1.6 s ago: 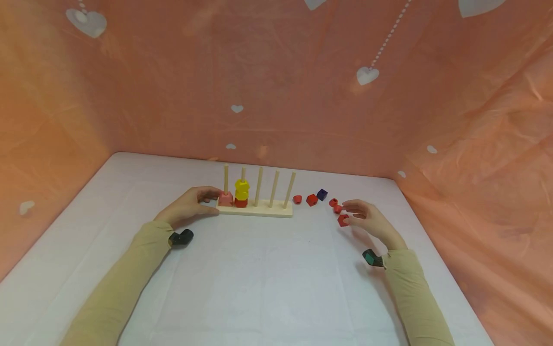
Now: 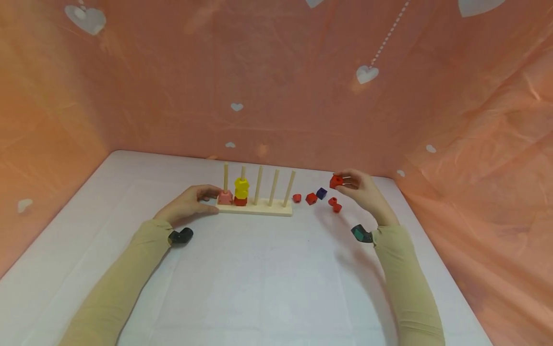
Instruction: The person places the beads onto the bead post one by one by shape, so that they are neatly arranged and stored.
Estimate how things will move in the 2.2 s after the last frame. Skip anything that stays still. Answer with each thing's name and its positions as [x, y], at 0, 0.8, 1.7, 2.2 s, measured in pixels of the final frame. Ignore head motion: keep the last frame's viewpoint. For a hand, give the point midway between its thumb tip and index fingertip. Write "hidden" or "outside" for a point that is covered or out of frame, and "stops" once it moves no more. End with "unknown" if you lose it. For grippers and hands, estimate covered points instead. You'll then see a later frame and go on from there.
red cube bead: [336, 181] [284, 158] [260, 162] [260, 167]
right hand: [332, 182] [280, 158] [257, 163] [257, 168]

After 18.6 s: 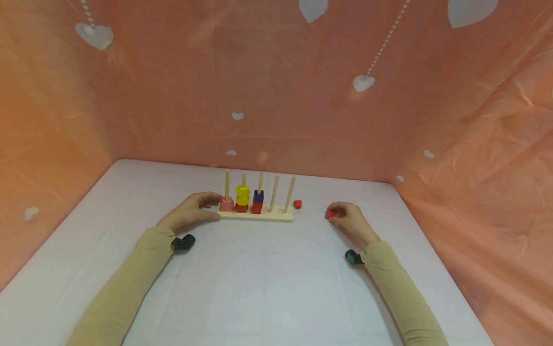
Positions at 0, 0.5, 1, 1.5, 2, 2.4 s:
small rounded red bead: [329, 214] [325, 214] [321, 214] [319, 209] [308, 181] [291, 168]
right hand: [325, 215] [320, 214] [316, 213] [313, 210] [304, 183] [287, 168]

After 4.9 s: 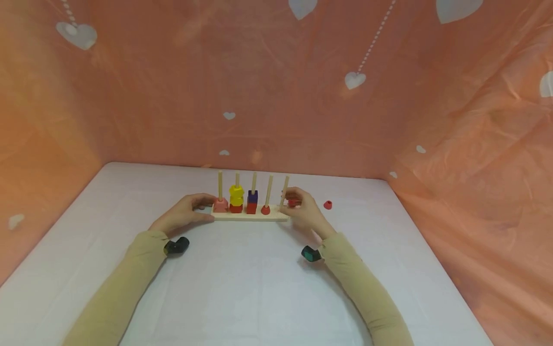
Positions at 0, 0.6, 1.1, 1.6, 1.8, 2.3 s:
right hand: [279, 201] [326, 197] [324, 204] [325, 206] [324, 204] [324, 201]

